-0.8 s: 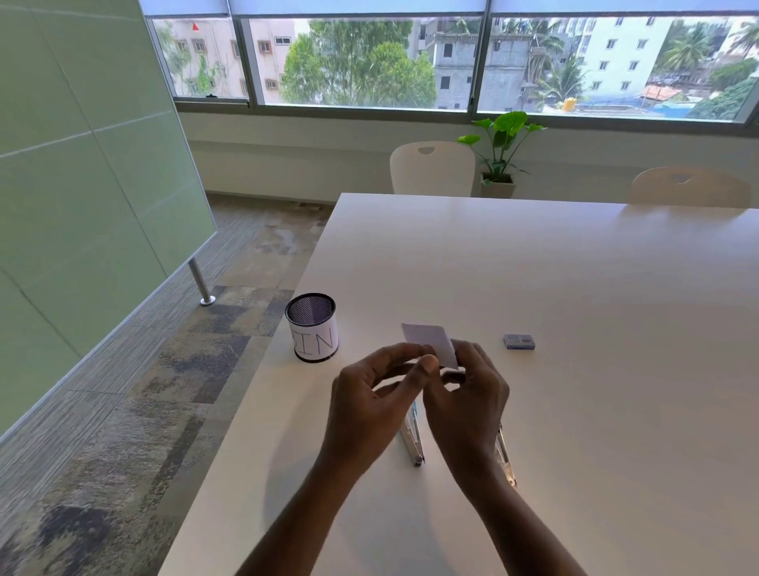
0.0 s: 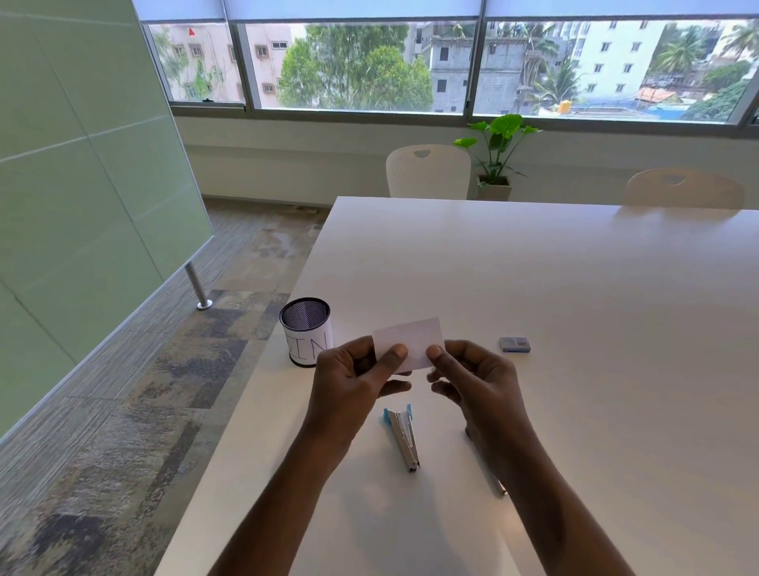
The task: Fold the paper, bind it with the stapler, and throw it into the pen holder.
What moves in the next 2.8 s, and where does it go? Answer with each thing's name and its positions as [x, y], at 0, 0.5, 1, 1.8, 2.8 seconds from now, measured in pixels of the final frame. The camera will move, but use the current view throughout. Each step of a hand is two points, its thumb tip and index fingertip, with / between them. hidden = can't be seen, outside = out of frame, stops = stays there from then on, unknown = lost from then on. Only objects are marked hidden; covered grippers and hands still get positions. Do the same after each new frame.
small folded white paper: [409, 343] [409, 350] [418, 339] [343, 290] [301, 314]
left hand: [401, 349]/[403, 336] [410, 356]/[407, 345] [382, 341]/[392, 348] [367, 382]/[361, 365] [366, 380]/[361, 364]
right hand: [434, 349]/[424, 349] [435, 359]/[424, 358] [436, 347]/[428, 349] [361, 290]/[357, 291] [318, 311]/[308, 308]

